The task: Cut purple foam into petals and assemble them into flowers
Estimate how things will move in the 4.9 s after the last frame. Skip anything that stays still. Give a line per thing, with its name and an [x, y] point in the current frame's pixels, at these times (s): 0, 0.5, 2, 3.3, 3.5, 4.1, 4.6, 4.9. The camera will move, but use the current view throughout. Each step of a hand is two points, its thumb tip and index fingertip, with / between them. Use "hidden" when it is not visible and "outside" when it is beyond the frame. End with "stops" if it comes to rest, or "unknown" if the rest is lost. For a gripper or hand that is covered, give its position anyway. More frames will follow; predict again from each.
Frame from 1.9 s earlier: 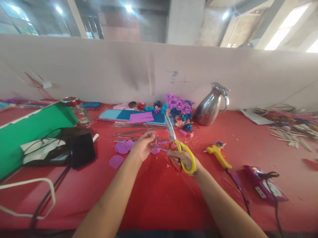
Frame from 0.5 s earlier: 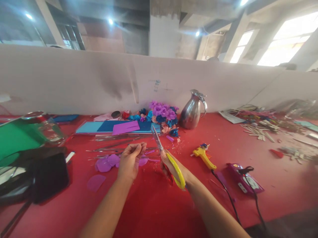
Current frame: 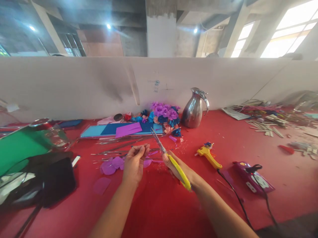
yellow and red handled scissors: [170, 162] [171, 160] hidden [186, 187] [187, 183] [191, 180] [193, 177] [193, 177]
thin wire stem: [153, 149] [153, 150] [158, 149] [164, 153] [166, 158] [169, 157] stops
left hand: [145, 147]/[141, 148] [146, 146]/[143, 148] [147, 147]/[145, 150] [161, 156]/[159, 155] [162, 160]/[164, 161] [165, 158]/[167, 161] stops

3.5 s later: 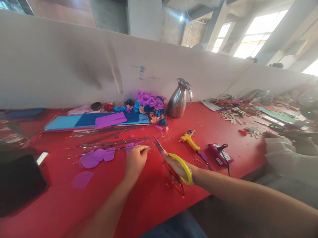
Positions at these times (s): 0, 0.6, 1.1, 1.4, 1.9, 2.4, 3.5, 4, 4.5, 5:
yellow and red handled scissors: [172, 165] [176, 162] [177, 159] [177, 160] [178, 159] [179, 159] [178, 159] [177, 158] [182, 160] [123, 126]
thin wire stem: [153, 147] [155, 145] [156, 145] [156, 144] [156, 145] [155, 144] [155, 145] [155, 145] [147, 140] hidden
left hand: [149, 148]/[151, 149] [151, 147]/[154, 149] [152, 147]/[154, 149] [152, 146]/[154, 149] [152, 147]/[154, 149] [151, 146]/[153, 149] [150, 148]/[154, 150] [150, 147]/[153, 150] [143, 142]/[145, 144] [131, 146]/[136, 145]
right hand: [163, 151]/[162, 164] [166, 148]/[167, 161] [168, 145]/[168, 160] [168, 146]/[168, 160] [167, 145]/[169, 160] [168, 145]/[170, 160] [167, 145]/[170, 161] [167, 144]/[171, 160] [169, 146]/[171, 159] [124, 125]/[126, 118]

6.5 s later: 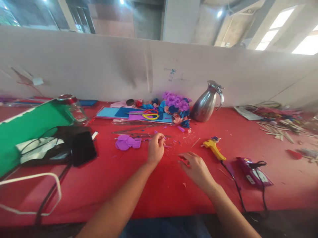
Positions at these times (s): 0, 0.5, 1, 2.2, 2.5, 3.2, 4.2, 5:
large stack of purple petals: [122, 144] [122, 144] [122, 144] [122, 144] [122, 144] [122, 144] [126, 146] [133, 155]
small stack of purple petals: [137, 143] [137, 143] [137, 143] [137, 143] [137, 143] [137, 143] [137, 143] [147, 156]
loose purple petals: [130, 141] [130, 141] [129, 142] [148, 152] [145, 151] [148, 153] [154, 162] [154, 162]
left hand: [163, 139]/[165, 139] [120, 135]/[121, 135] [122, 139]/[120, 139] [145, 161]/[148, 156] [142, 158]/[146, 155] [141, 159]/[147, 156] [123, 148]/[124, 142] [133, 163]/[139, 154]
right hand: [180, 160]/[177, 157] [160, 151]/[156, 147] [136, 141]/[137, 143] [158, 152]/[150, 155] [159, 149]/[152, 154] [154, 155]/[145, 156] [149, 145]/[146, 142] [153, 153]/[149, 152]

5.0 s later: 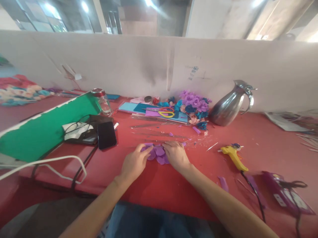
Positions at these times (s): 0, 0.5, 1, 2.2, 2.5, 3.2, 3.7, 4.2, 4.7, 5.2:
single purple petal: hidden hidden hidden hidden hidden hidden [175, 146] [175, 146] [176, 146] [180, 138]
left hand: [146, 155]/[152, 148] [149, 158]/[156, 152] [158, 144]/[160, 146] [159, 147]/[161, 146] [137, 134]/[139, 131] [165, 136]/[167, 137] [164, 134]/[167, 135] [166, 137]/[166, 137] [170, 138]/[171, 137] [178, 140]/[176, 138]
right hand: [166, 149]/[162, 147] [165, 136]/[162, 137] [180, 145]/[175, 146] [194, 139]/[191, 141] [181, 128]/[177, 130] [185, 143]/[182, 145] [176, 150]/[175, 149] [183, 149]/[182, 148] [181, 150]/[180, 149] [182, 141]/[182, 140]

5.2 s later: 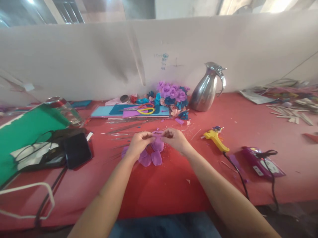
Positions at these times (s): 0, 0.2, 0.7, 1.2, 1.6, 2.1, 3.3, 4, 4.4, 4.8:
single purple petal: [158, 137] [158, 136] [159, 136] [160, 136] [159, 136] [160, 138] [225, 107] [202, 113] [168, 132] [166, 133]
short wire stem: hidden hidden hidden hidden hidden hidden hidden [173, 130] [159, 134] [158, 135]
left hand: [158, 138]/[156, 137] [156, 136]/[154, 135] [157, 137]/[158, 133] [156, 137]/[157, 134] [158, 138]/[157, 139] [154, 136]/[157, 139] [186, 129]/[186, 130] [170, 125]/[173, 123] [160, 139]/[160, 138] [159, 139]/[159, 139]
right hand: [162, 139]/[163, 138] [160, 135]/[160, 132] [161, 135]/[158, 136] [162, 134]/[160, 135] [160, 135]/[158, 136] [160, 135]/[159, 137] [227, 107]/[226, 109] [203, 111]/[200, 111] [167, 129]/[166, 131] [166, 130]/[165, 131]

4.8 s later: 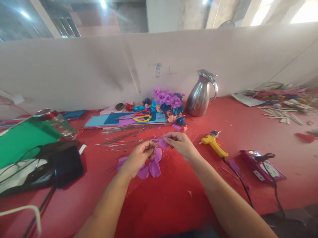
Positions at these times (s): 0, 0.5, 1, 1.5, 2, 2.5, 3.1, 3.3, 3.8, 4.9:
yellow hot glue gun: [214, 144] [214, 144] [214, 144] [213, 141] [240, 141] [213, 160] [193, 165] [193, 166] [195, 172] [193, 168]
single purple petal: [163, 143] [162, 144] [162, 144] [174, 163] [175, 163] [175, 163] [173, 165] stops
short wire stem: [156, 145] [157, 145] [159, 144] [170, 162] [171, 163] [171, 163] [168, 163] stops
left hand: [156, 149]/[157, 148] [159, 148]/[158, 147] [161, 148]/[158, 148] [166, 163]/[168, 165] [167, 163]/[167, 163] [165, 163]/[168, 165] [162, 166]/[166, 169] [164, 166]/[165, 171] [164, 165]/[167, 168] [163, 166]/[164, 171]
right hand: [163, 139]/[162, 140] [161, 140]/[160, 141] [174, 139]/[173, 130] [215, 149]/[218, 143] [229, 143]/[228, 139] [209, 161]/[205, 170] [187, 171]/[193, 183] [187, 172]/[194, 184] [189, 180]/[202, 196] [187, 174]/[198, 190]

